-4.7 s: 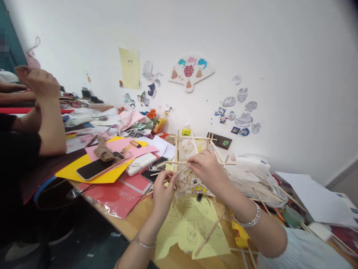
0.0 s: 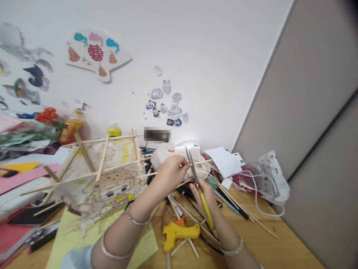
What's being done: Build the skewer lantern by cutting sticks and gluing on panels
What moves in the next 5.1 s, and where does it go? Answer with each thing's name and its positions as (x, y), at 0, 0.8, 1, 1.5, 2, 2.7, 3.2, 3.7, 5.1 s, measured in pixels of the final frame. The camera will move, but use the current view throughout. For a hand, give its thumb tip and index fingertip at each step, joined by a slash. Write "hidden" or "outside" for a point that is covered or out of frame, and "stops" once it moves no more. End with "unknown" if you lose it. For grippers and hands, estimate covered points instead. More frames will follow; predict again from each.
scissors with yellow and red handles: (199, 189) (191, 191) (191, 192) (196, 198) (209, 213) (207, 199) (218, 191) (219, 195) hidden
long wooden skewer: (183, 167) (185, 171) (183, 174) (191, 179) (208, 189) (203, 187) (215, 170) (206, 170) hidden
left hand: (188, 165)/(189, 171) (164, 139)/(181, 142) (155, 139)/(186, 148) (169, 147)/(199, 155) (192, 153)/(211, 163) (181, 149)/(207, 166) (216, 163)/(214, 162) (217, 172)/(210, 176) unknown
right hand: (190, 184)/(187, 175) (186, 188)/(192, 173) (184, 190)/(192, 174) (193, 192)/(200, 177) (205, 200)/(210, 186) (205, 197)/(212, 185) (207, 191)/(210, 178) (207, 192)/(210, 177) unknown

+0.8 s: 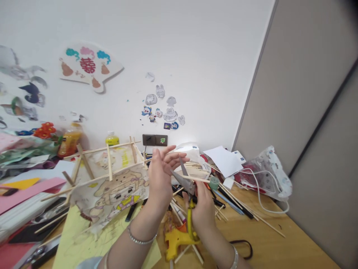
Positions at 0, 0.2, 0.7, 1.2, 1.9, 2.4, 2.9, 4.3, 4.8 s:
scissors with yellow and red handles: (191, 194) (190, 196) (196, 201) (211, 216) (208, 201) (218, 193) (219, 196) hidden hidden
long wooden skewer: (180, 176) (178, 179) (185, 184) (204, 192) (197, 191) (211, 172) (203, 172) hidden hidden
left hand: (156, 146)/(175, 147) (147, 147)/(180, 152) (159, 155)/(193, 158) (185, 158)/(206, 166) (173, 155)/(202, 169) (211, 165)/(210, 164) (214, 173)/(207, 179) unknown
right hand: (186, 192)/(191, 176) (184, 194)/(191, 177) (193, 196)/(199, 180) (206, 203)/(210, 187) (206, 200)/(212, 186) (208, 193)/(210, 179) (207, 195)/(209, 178) unknown

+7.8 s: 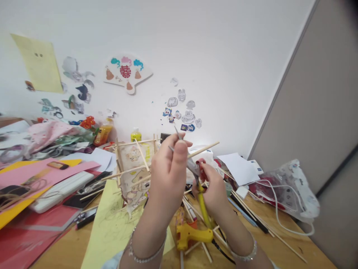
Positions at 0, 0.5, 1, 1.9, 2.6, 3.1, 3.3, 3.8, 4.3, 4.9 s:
scissors with yellow and red handles: (197, 178) (190, 180) (190, 178) (207, 173) (209, 174) (208, 175) (206, 176) (204, 175) (201, 176) (205, 172)
long wooden skewer: (185, 158) (166, 170) (169, 168) (181, 157) (179, 156) (176, 159) (174, 160) (172, 159) (170, 161) (173, 159)
left hand: (178, 141)/(188, 138) (128, 147)/(174, 153) (136, 141)/(174, 151) (191, 155)/(191, 159) (193, 155)/(190, 159) (190, 154)/(188, 160) (189, 155)/(186, 160) (187, 154)/(183, 159) (184, 156)/(182, 161) (189, 153)/(187, 155)

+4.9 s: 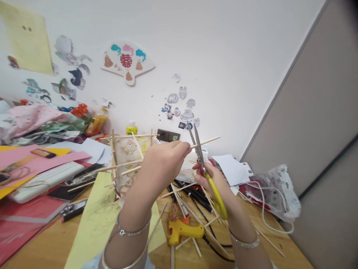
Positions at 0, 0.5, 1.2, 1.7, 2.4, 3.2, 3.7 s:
scissors with yellow and red handles: (205, 170) (220, 175) (214, 197) stops
long wooden skewer: (173, 155) (174, 145) (183, 158) (195, 160) (201, 153) (204, 154) (198, 149)
left hand: (190, 150)/(187, 153) (178, 142)/(180, 151) (195, 156)/(197, 158) (203, 162)/(203, 166) (213, 150)/(216, 151) (220, 156)/(218, 164) (209, 149)/(208, 154)
right hand: (195, 176)/(194, 171) (209, 182)/(209, 164) (215, 159)/(216, 149) (213, 163)/(208, 166) (223, 155)/(222, 157) (215, 157)/(209, 159) (208, 158)/(206, 166)

